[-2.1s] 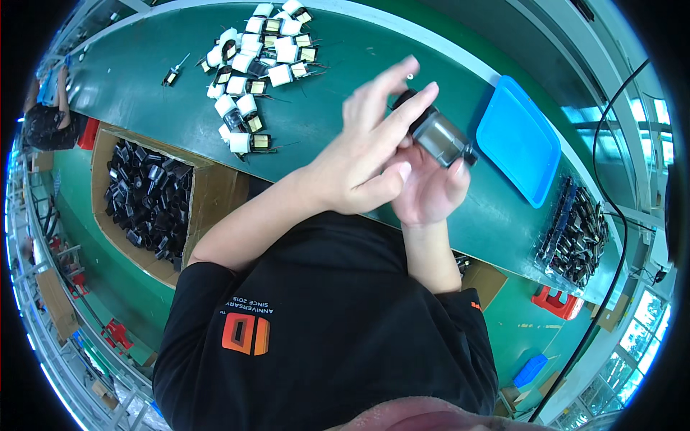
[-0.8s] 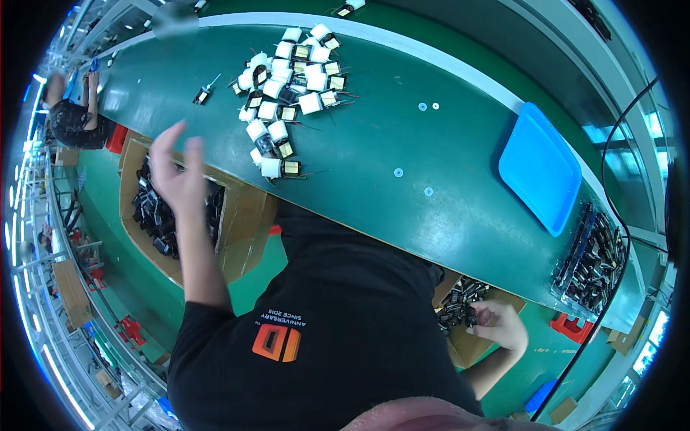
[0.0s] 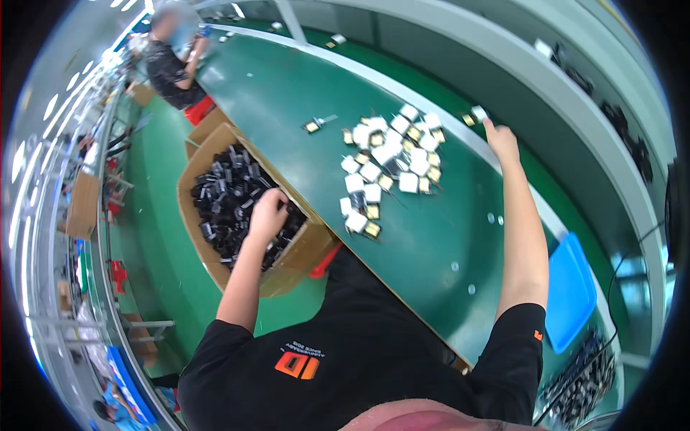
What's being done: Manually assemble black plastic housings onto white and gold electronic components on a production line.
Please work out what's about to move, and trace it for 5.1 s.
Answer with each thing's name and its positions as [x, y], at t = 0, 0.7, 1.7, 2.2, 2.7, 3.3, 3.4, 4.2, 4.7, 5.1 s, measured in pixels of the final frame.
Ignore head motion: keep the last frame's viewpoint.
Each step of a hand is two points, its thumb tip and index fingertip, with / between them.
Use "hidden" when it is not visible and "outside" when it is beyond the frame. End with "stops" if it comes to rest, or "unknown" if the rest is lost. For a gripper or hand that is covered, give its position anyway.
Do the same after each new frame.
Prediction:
black plastic housing: [281, 204] [265, 182] [438, 267] [447, 267] [481, 289] stops
white and gold electronic component: [475, 115] [494, 131] [481, 288] [481, 277] hidden hidden hidden hidden hidden hidden
left hand: [281, 207]/[279, 200] [276, 190]/[270, 164] [433, 285]/[456, 259] [444, 292]/[467, 255] [475, 308]/[507, 272] [472, 305]/[507, 278] [472, 306]/[507, 277] [471, 301]/[506, 271] [469, 307]/[506, 275] [469, 304]/[501, 274]
right hand: [479, 117]/[488, 130] [500, 141]/[498, 126] [461, 293]/[474, 276] [472, 280]/[479, 261] [486, 277]/[479, 259] [483, 278]/[482, 265] [485, 281]/[483, 267] [481, 277]/[479, 262] [482, 277]/[476, 264] [491, 289]/[484, 259]

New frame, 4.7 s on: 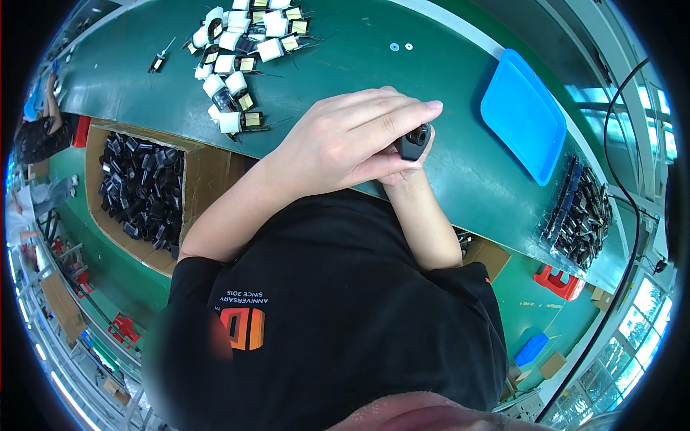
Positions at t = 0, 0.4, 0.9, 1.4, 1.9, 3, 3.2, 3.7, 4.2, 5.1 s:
black plastic housing: [414, 141] [415, 139] [410, 125] [386, 116] [464, 216] hidden hidden hidden hidden hidden
white and gold electronic component: hidden hidden hidden [377, 90] [450, 196] hidden hidden hidden hidden hidden
black plastic housing: hidden hidden hidden hidden hidden [167, 168] [152, 193] [153, 165] [257, 115] [332, 106]
white and gold electronic component: outside outside outside outside outside outside outside outside [318, 90] [63, 314]
left hand: [407, 166]/[439, 107] [405, 161]/[433, 108] [391, 139]/[412, 88] [381, 142]/[381, 55] [311, 146]/[297, 81] [174, 173]/[165, 164] [158, 193]/[150, 196] [175, 160]/[139, 150] [258, 139]/[260, 97] [332, 126]/[331, 98]
right hand: [412, 121]/[398, 107] [431, 133]/[404, 97] [409, 135]/[411, 79] [387, 149]/[390, 90] [467, 235]/[462, 191] outside outside outside [334, 122]/[342, 81] [367, 117]/[366, 95]

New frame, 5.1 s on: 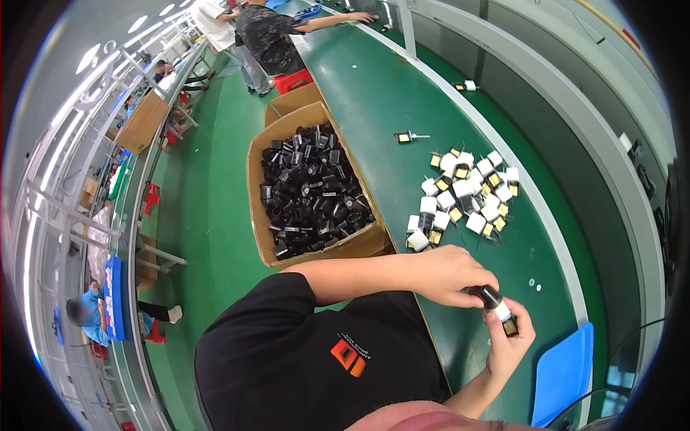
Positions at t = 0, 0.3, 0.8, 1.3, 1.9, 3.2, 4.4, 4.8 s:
black plastic housing: [486, 295] [486, 297] [487, 299] [490, 298] [498, 329] [502, 341] stops
white and gold electronic component: [505, 317] [501, 329] [494, 336] [497, 331] hidden hidden hidden hidden
left hand: [476, 305]/[490, 290] [476, 305]/[492, 294] [475, 306]/[489, 295] [484, 311]/[505, 297] [492, 342]/[528, 321] [494, 354]/[529, 336] stops
right hand: [491, 315]/[502, 303] [490, 320]/[501, 305] [488, 320]/[501, 308] [501, 316]/[514, 305] [507, 334]/[511, 301] [514, 331]/[512, 315] [505, 330]/[511, 315] [506, 332]/[513, 313]

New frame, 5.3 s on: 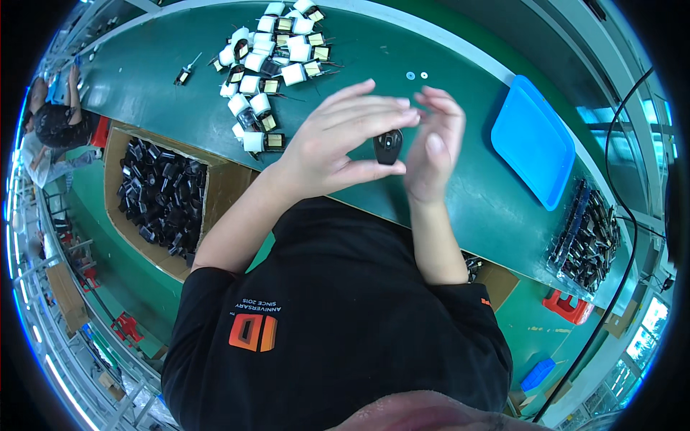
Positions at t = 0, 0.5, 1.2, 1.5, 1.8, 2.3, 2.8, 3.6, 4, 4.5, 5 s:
black plastic housing: [388, 145] [432, 144] [416, 158] [430, 164] [475, 290] hidden hidden hidden hidden hidden hidden
white and gold electronic component: hidden [394, 121] [392, 128] [401, 145] hidden hidden hidden hidden hidden hidden hidden
black plastic housing: hidden hidden hidden hidden hidden hidden hidden [156, 182] [262, 128] [315, 146] [334, 151]
white and gold electronic component: hidden hidden hidden outside outside outside outside [448, 109] [392, 148] [374, 167] [379, 155]
left hand: [398, 175]/[415, 121] [411, 190]/[406, 74] [414, 189]/[422, 98] [419, 208]/[425, 123] [143, 146]/[138, 134] [189, 177]/[180, 163] [194, 179]/[182, 164] [166, 185]/[157, 164] [290, 157]/[279, 109] [324, 173]/[331, 124] [344, 169]/[358, 131]
right hand: [416, 151]/[424, 102] [445, 172]/[402, 103] [420, 191]/[407, 120] [449, 206]/[420, 136] [472, 303]/[475, 288] [444, 243]/[437, 236] outside [461, 111]/[463, 84] [413, 152]/[424, 119] [370, 176]/[374, 144] [371, 162]/[374, 140]

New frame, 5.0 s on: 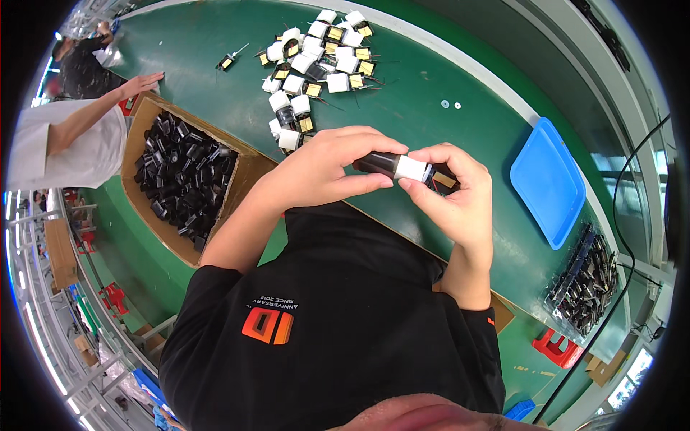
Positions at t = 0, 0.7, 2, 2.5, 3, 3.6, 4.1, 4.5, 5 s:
black plastic housing: [376, 164] [402, 147] [450, 181] [449, 179] [451, 183] [435, 172] [457, 167] [462, 173] [459, 174]
white and gold electronic component: [425, 173] [429, 152] hidden hidden hidden hidden [435, 137] [444, 149] hidden
left hand: [382, 182]/[402, 149] [394, 180]/[414, 136] [450, 206]/[461, 162] [447, 204]/[461, 162] [448, 208]/[463, 165] [431, 198]/[448, 156] [440, 203]/[450, 104] [444, 192]/[461, 116] [456, 207]/[469, 124]
right hand: [409, 180]/[415, 160] [428, 165]/[436, 142] [458, 163]/[448, 153] [457, 162]/[449, 149] [461, 169]/[454, 156] [460, 169]/[461, 133] [460, 195]/[440, 128] [466, 197]/[453, 137] [460, 197]/[456, 145]

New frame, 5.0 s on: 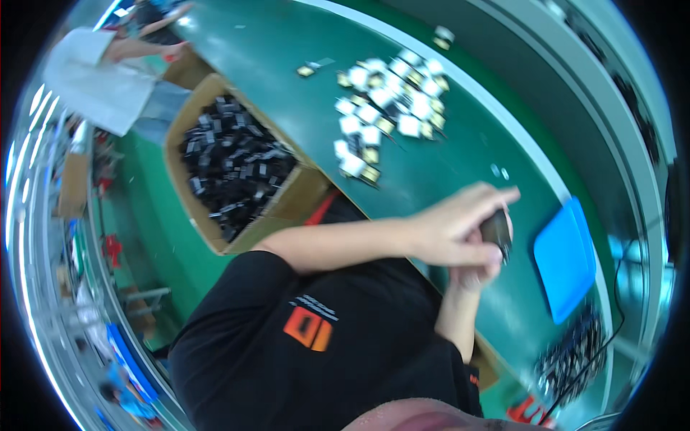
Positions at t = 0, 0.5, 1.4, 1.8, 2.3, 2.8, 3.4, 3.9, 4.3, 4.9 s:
black plastic housing: [497, 235] [501, 252] hidden hidden hidden hidden hidden hidden hidden hidden
black plastic housing: hidden hidden hidden hidden [263, 142] [363, 142] [452, 208] [455, 213] [453, 208] [461, 209]
white and gold electronic component: [443, 38] [443, 38] [443, 38] [443, 38] [440, 11] [501, 197] [468, 234] [477, 238] [478, 228] [465, 251]
left hand: [490, 262]/[516, 194] [493, 267]/[516, 218] [265, 148]/[256, 135] [296, 170]/[289, 156] [268, 153]/[269, 141] [381, 160]/[386, 127] [452, 225]/[469, 201] [459, 230]/[474, 204] [455, 230]/[469, 205] [461, 229]/[469, 206]
right hand: [493, 254]/[498, 208] [494, 272]/[505, 231] [468, 324]/[464, 318] [486, 67]/[494, 71] [490, 57]/[499, 61] [504, 209]/[509, 183] [473, 239]/[486, 223] [475, 238]/[489, 224] [468, 232]/[481, 218] [473, 228]/[486, 211]

